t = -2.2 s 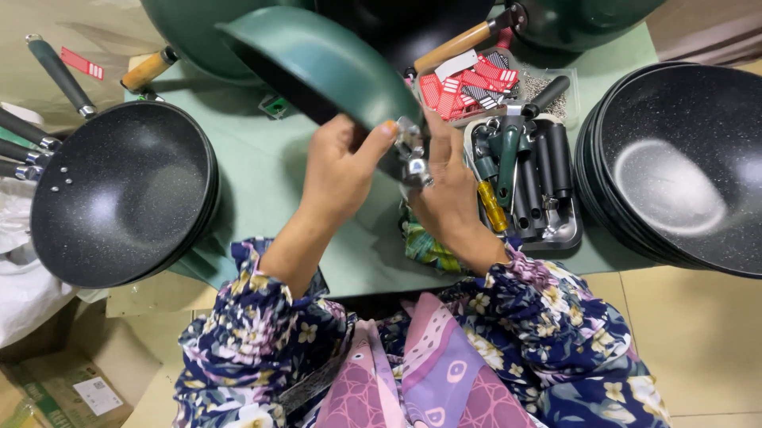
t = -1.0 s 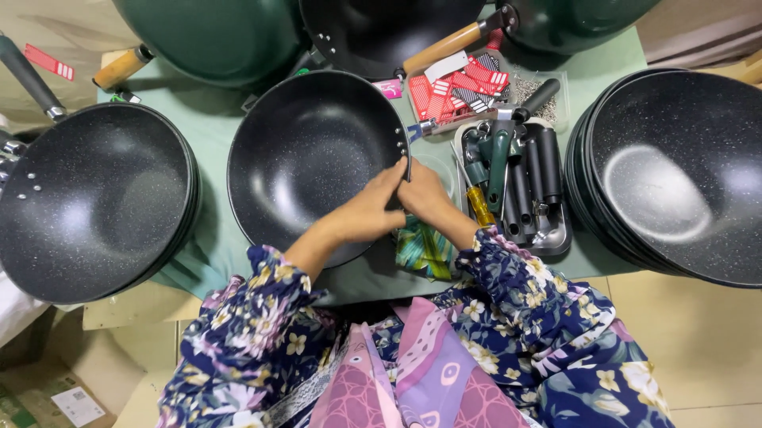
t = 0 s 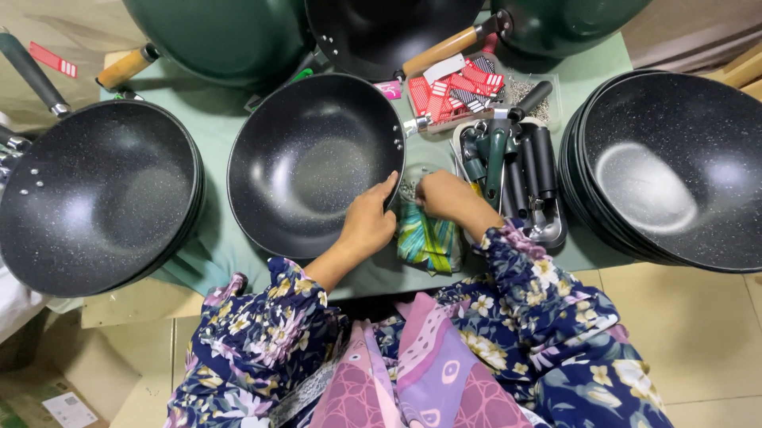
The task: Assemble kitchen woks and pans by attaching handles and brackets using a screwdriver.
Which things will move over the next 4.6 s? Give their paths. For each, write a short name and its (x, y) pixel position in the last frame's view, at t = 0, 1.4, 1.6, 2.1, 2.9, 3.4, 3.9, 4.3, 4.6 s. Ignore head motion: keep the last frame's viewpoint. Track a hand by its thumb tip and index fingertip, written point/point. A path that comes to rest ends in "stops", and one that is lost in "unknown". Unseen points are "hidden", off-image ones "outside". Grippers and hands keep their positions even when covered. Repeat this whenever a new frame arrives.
yellow-handled screwdriver: (473, 184) (477, 182) (475, 183) (466, 184) (365, 176) stops
left hand: (386, 212)/(395, 172) (433, 216)/(444, 195) (432, 217)/(442, 197) (451, 213)/(447, 177) (359, 193)/(358, 182) stops
right hand: (419, 205)/(421, 199) (468, 194)/(479, 182) (466, 193)/(479, 183) (459, 184)/(463, 170) (456, 166)/(452, 156) (432, 174)/(426, 166) stops

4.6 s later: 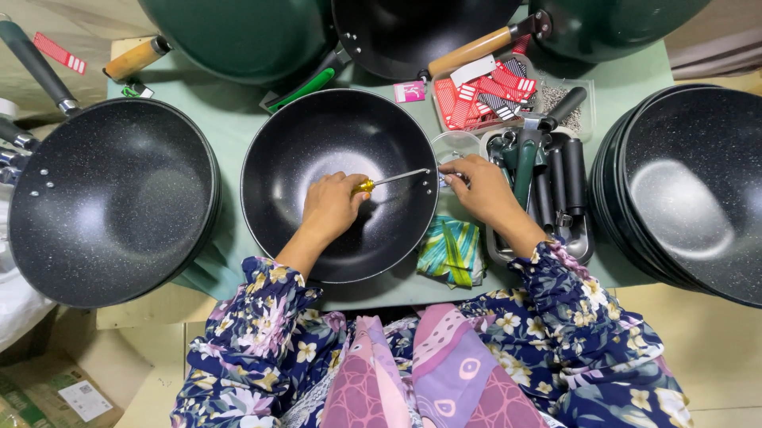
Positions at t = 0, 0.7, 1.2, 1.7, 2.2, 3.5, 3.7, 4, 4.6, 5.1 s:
left hand: (365, 195)/(365, 181) (364, 193)/(364, 179) (362, 191)/(362, 176) (363, 190)/(362, 175) (358, 188)/(355, 177) (358, 190)/(348, 176) (361, 185)/(348, 168) (361, 191)/(350, 176) stops

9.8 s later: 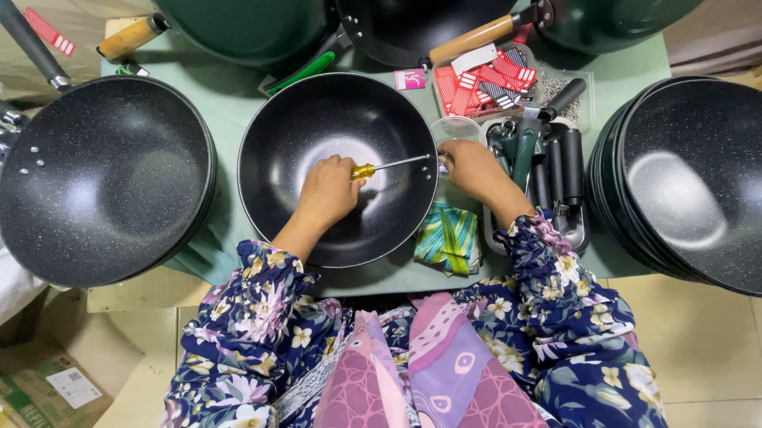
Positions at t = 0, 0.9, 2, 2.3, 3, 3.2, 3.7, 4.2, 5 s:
green wok with black speckled interior and metal bracket: (337, 170) (337, 168) (336, 163) (336, 160) (336, 158) stops
yellow-handled screwdriver: (376, 168) (376, 168) (377, 163) (377, 161) (376, 158) (377, 154) stops
left hand: (360, 181)/(352, 171) (363, 183)/(353, 169) (362, 181)/(352, 166) (361, 177)/(350, 164) (361, 176)/(352, 158) (360, 170)/(353, 153) stops
right hand: (442, 158)/(440, 159) (441, 157)/(440, 158) (443, 153)/(441, 156) (446, 151)/(441, 154) (446, 148)/(442, 151) (444, 143)/(440, 146) (439, 140)/(435, 139) stops

